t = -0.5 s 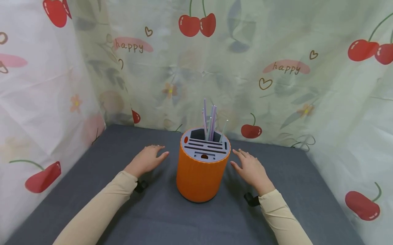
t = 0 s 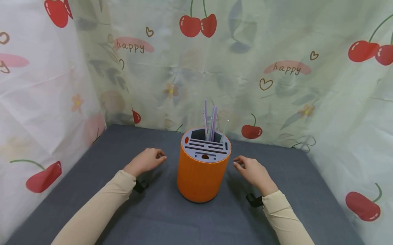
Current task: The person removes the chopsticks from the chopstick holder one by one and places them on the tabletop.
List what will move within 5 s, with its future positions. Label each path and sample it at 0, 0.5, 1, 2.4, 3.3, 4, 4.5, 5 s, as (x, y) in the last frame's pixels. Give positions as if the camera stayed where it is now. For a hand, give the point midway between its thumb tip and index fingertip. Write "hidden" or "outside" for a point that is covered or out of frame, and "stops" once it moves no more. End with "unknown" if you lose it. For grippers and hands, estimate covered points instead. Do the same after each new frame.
pale green chopstick: (223, 133) (223, 133) (224, 133) (238, 112) (237, 169) (232, 184) stops
left hand: (168, 156) (176, 132) (187, 132) (189, 135) stops
right hand: (232, 161) (236, 134) (223, 131) (243, 101) (235, 144) (229, 161) (228, 162) (230, 158)

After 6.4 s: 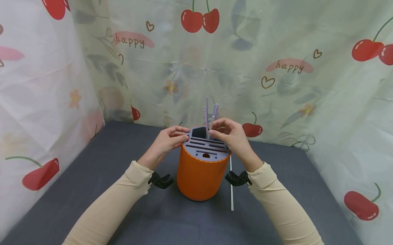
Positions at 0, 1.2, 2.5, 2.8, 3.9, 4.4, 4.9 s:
pale green chopstick: (211, 127) (252, 152) (237, 183) stops
purple chopstick: (216, 116) (216, 116) (216, 116) (216, 116) (216, 116) (216, 124) (218, 123)
right hand: (210, 130) (253, 126) (233, 160) (233, 160) (222, 102) (217, 111) (220, 109)

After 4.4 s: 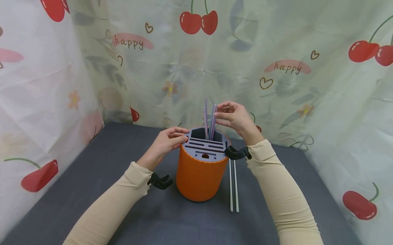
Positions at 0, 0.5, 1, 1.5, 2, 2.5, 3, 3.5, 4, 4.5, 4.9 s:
purple chopstick: (214, 125) (216, 123) (253, 100) (258, 144) (246, 180) (244, 187) (242, 188) stops
right hand: (215, 112) (218, 110) (270, 73) (260, 110) (242, 149) (238, 160) (237, 162) (237, 162) (240, 136) (234, 95) (218, 101)

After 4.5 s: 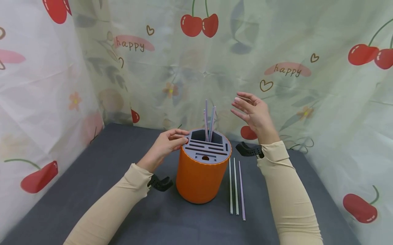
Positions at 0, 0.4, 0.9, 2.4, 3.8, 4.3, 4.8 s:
pink chopstick: (212, 125) (212, 125) (212, 124) (261, 153) (251, 193) stops
right hand: (234, 97) (219, 102) (214, 112) (264, 122) (243, 165) (243, 165) (244, 161)

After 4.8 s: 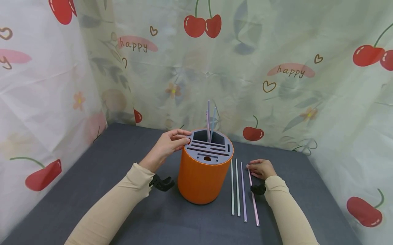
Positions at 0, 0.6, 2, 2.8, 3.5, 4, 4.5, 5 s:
light blue chopstick: (214, 123) (214, 123) (212, 125) (255, 96) (269, 160) (264, 192) (265, 196) (264, 196)
right hand: (246, 162) (240, 98) (213, 115) (274, 68) (265, 128) (254, 163) (254, 167) (253, 168)

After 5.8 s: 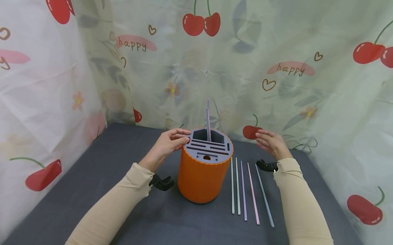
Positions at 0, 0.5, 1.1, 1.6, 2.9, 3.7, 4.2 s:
purple chopstick: (209, 120) (209, 120) (209, 120) (208, 120) (266, 87) (253, 172) (250, 187)
right hand: (255, 132) (242, 91) (215, 96) (207, 107) (280, 58) (250, 141) (244, 157)

